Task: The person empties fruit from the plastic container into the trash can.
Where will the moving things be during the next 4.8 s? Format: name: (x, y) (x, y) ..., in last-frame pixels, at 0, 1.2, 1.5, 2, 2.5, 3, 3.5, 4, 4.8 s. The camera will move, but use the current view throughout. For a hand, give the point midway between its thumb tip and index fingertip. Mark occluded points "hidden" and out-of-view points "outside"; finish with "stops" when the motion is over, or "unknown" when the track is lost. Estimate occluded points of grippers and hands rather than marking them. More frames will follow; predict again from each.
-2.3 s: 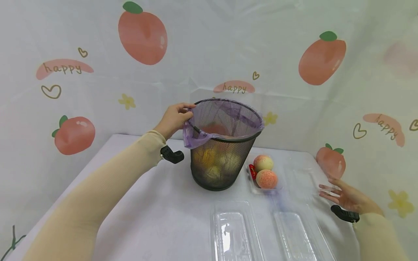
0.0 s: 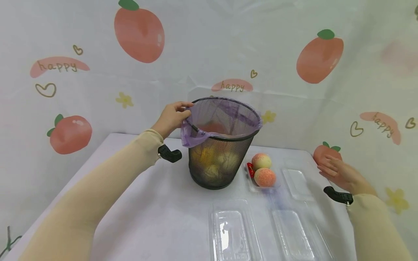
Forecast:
clear plastic fruit container: (261, 178) (261, 178) (261, 178) (261, 177) (262, 176) (263, 176) (267, 169) (282, 153) (297, 127)
orange-pink peach: (265, 178) (265, 178) (265, 178) (264, 178) (263, 177) (264, 179) (264, 171) (282, 157) (295, 130)
pale yellow peach: (261, 162) (261, 162) (261, 162) (261, 162) (260, 161) (261, 160) (268, 154) (284, 140) (300, 111)
dark red cherry: (250, 166) (250, 166) (250, 166) (249, 166) (249, 166) (250, 168) (255, 159) (269, 144) (281, 117)
bright red cherry: (251, 173) (251, 173) (251, 173) (251, 173) (250, 173) (252, 174) (261, 162) (270, 150) (279, 123)
right hand: (321, 154) (278, 164) (274, 170) (272, 174) (273, 169) (273, 164) (280, 160) (298, 145) (315, 118)

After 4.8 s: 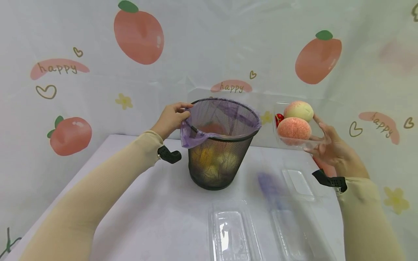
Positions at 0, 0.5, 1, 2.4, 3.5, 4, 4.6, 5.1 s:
clear plastic fruit container: (296, 127) (282, 110) (260, 102) (234, 99) (241, 97) (238, 96) (253, 90) (271, 95)
orange-pink peach: (294, 130) (277, 111) (255, 106) (235, 118) (209, 153) stops
pale yellow peach: (298, 112) (285, 91) (265, 86) (237, 93) (206, 136) stops
dark red cherry: (280, 117) (265, 98) (247, 91) hidden (240, 103) (233, 117) hidden hidden
bright red cherry: (278, 123) hidden hidden hidden (240, 114) (225, 131) hidden hidden
right hand: (314, 119) (300, 94) (277, 86) (245, 91) (251, 82) (250, 85) (267, 83) (290, 86)

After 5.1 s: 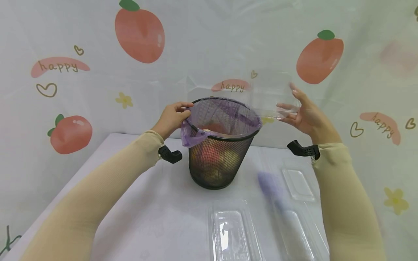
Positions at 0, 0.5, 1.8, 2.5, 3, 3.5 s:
clear plastic fruit container: (272, 95) (296, 111) (267, 168) (259, 175) (257, 178) (257, 178)
right hand: (291, 86) (311, 101) (279, 154) (271, 163) (273, 171) unknown

